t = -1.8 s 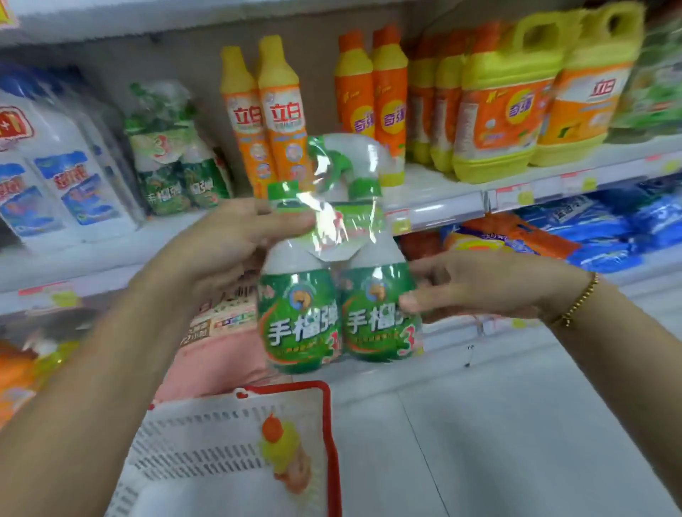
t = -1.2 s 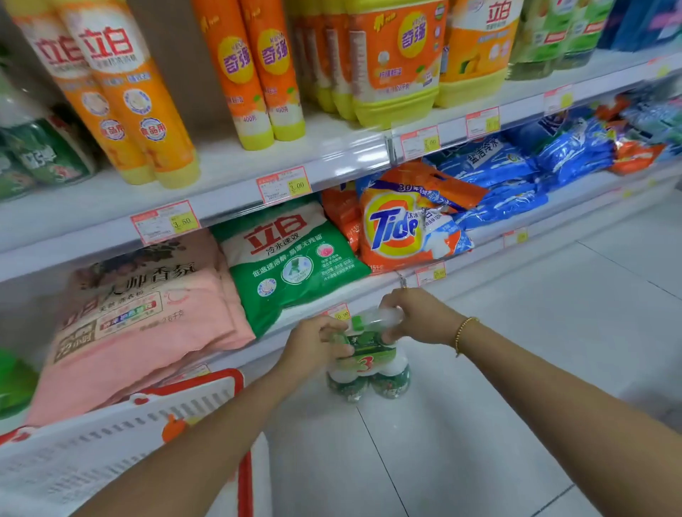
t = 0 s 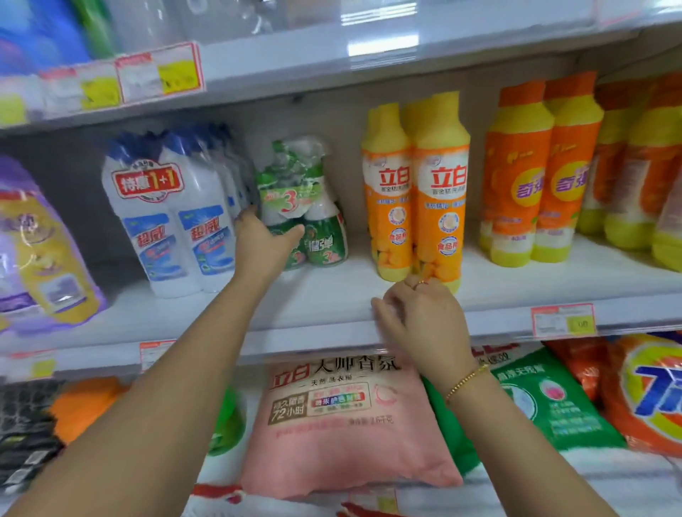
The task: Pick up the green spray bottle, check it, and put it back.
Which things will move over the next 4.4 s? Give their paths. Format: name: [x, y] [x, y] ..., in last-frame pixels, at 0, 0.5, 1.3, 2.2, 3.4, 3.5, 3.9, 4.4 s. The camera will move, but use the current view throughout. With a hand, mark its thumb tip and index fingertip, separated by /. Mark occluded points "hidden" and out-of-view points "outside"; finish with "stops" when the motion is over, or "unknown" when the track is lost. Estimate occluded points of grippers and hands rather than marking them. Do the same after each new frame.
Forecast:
green spray bottle twin-pack: [302, 211] [309, 215] [325, 225] [389, 138] [361, 131] [385, 125] [456, 277] [560, 365]
left hand: [308, 223]/[274, 213] [311, 235]/[282, 215] [299, 273]/[256, 196] [278, 142]/[291, 125] [311, 172]/[314, 113] [266, 147]/[261, 114] [375, 215]/[397, 236] [611, 354]/[581, 333]
right hand: [378, 298]/[391, 310] [372, 299]/[378, 311] [356, 246]/[376, 195] [367, 238]/[514, 92] [359, 277]/[428, 120] [393, 296]/[421, 163] outside/[543, 324] outside/[679, 455]

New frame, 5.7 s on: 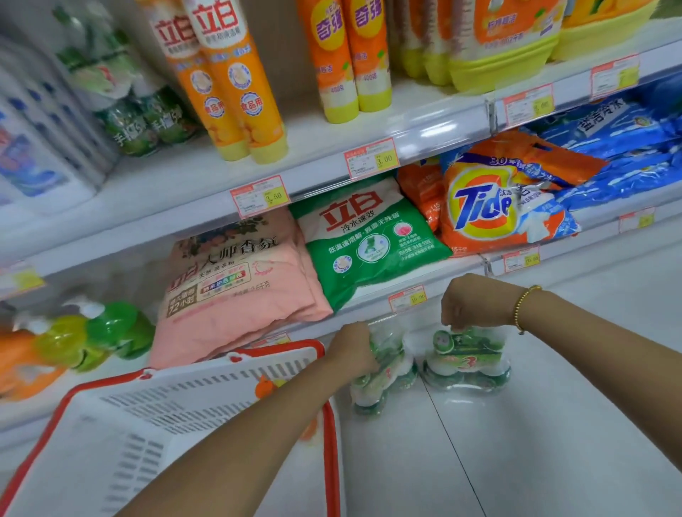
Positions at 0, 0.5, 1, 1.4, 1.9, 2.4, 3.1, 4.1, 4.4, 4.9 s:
green spray bottle twin-pack: [123, 91] [123, 91] [126, 87] [127, 96] [63, 138] outside outside outside outside outside
left hand: [377, 366]/[371, 346] [131, 124]/[139, 142] [128, 104]/[104, 93] [138, 116]/[94, 98] [88, 189]/outside outside outside outside outside outside
right hand: [454, 326]/[446, 324] [169, 139]/[164, 130] [173, 164]/[184, 161] [163, 164]/[172, 165] [112, 151]/[113, 102] [116, 202]/[17, 104] outside outside outside outside

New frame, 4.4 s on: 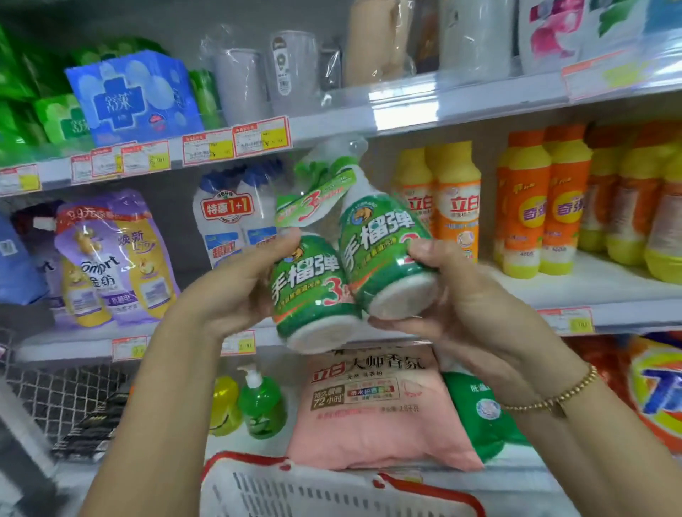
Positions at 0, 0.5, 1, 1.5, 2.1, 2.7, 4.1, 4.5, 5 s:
green spray bottle twin-pack: hidden hidden hidden hidden hidden [548, 516] [535, 312] [368, 231] [357, 241]
green spray bottle twin-pack: [346, 250] [336, 243] [352, 222] [354, 231] [350, 219] [382, 191] [382, 191] [382, 191] hidden
left hand: [308, 242]/[329, 247] [293, 265]/[315, 259] [350, 253]/[336, 240] [350, 271]/[333, 241] [343, 247]/[332, 230] [427, 285]/[418, 320] [516, 294]/[533, 265] [345, 215]/[371, 182] [347, 240]/[318, 207]
right hand: [389, 266]/[373, 250] [399, 227]/[369, 233] [409, 251]/[400, 229] [378, 270]/[374, 254] [371, 261]/[375, 271] [459, 319]/[477, 337] [560, 380]/[543, 305] [378, 283]/[394, 228] [370, 270]/[387, 226]

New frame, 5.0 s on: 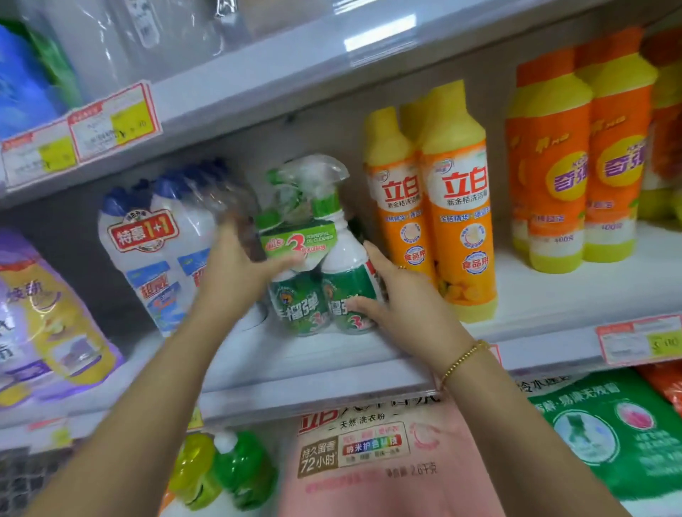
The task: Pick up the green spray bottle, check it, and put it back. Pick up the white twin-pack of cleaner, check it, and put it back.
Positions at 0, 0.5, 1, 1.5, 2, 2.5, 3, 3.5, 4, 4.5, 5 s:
green spray bottle twin-pack: outside outside outside outside outside outside [278, 246] [302, 260] [299, 259] [307, 255] [307, 255]
green spray bottle twin-pack: [317, 259] [314, 235] [316, 237] [316, 237] [316, 237] [316, 237] hidden hidden hidden hidden hidden
white cleaner twin-pack with blue caps: [170, 261] [170, 261] [170, 261] [170, 261] [170, 261] [170, 261] [170, 261] [170, 261] [170, 261] [176, 261] [169, 285]
left hand: [304, 257]/[262, 215] [318, 256]/[295, 246] [333, 260]/[331, 273] outside outside outside/[586, 410] [279, 310]/[247, 265] [292, 294]/[283, 258] [284, 281]/[279, 245] [181, 266]/[140, 256] [156, 313]/[126, 289]
right hand: [343, 296]/[360, 228] [371, 279]/[367, 268] [392, 295]/[398, 304] outside outside unknown

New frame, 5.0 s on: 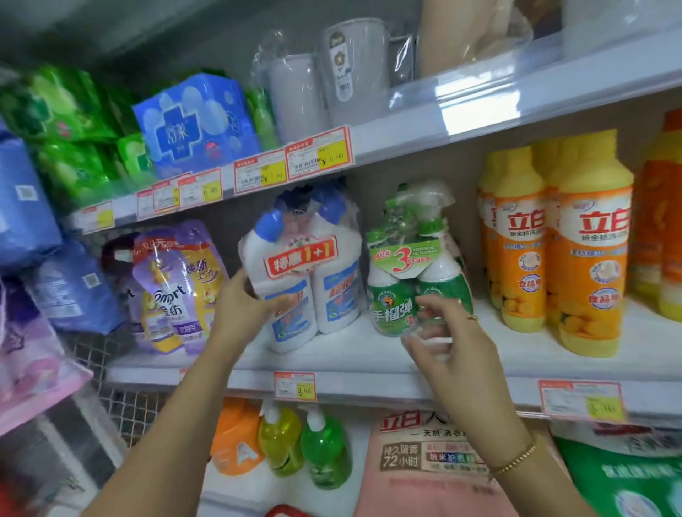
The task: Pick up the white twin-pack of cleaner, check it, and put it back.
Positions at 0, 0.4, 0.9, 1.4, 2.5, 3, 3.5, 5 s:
white cleaner twin-pack with blue caps: [306, 277] [297, 278] [445, 257] [437, 247] [345, 142] [399, 109] [373, 315] outside
left hand: [295, 298]/[275, 276] [285, 325]/[239, 281] [445, 249]/[406, 244] [402, 193]/[388, 199] [381, 185]/[353, 145] [398, 224]/[304, 142] [221, 216]/[274, 249] outside
right hand: [404, 335]/[413, 298] [398, 386]/[415, 321] [514, 387]/[519, 345] [528, 343]/[563, 271] [407, 358]/[470, 189] [512, 345]/[521, 266] [615, 283]/[477, 311] outside

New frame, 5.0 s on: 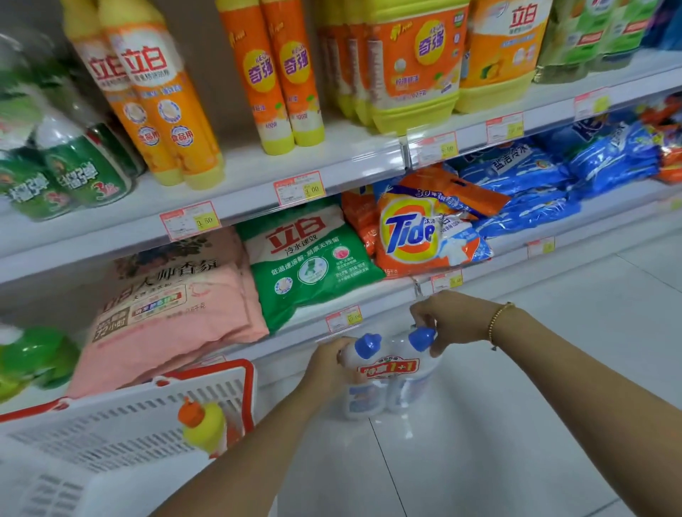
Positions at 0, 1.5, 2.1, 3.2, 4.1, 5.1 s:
left hand: [372, 380]/[366, 349] outside outside outside outside outside
right hand: [431, 354]/[429, 331] [23, 216]/[61, 225] outside outside outside outside

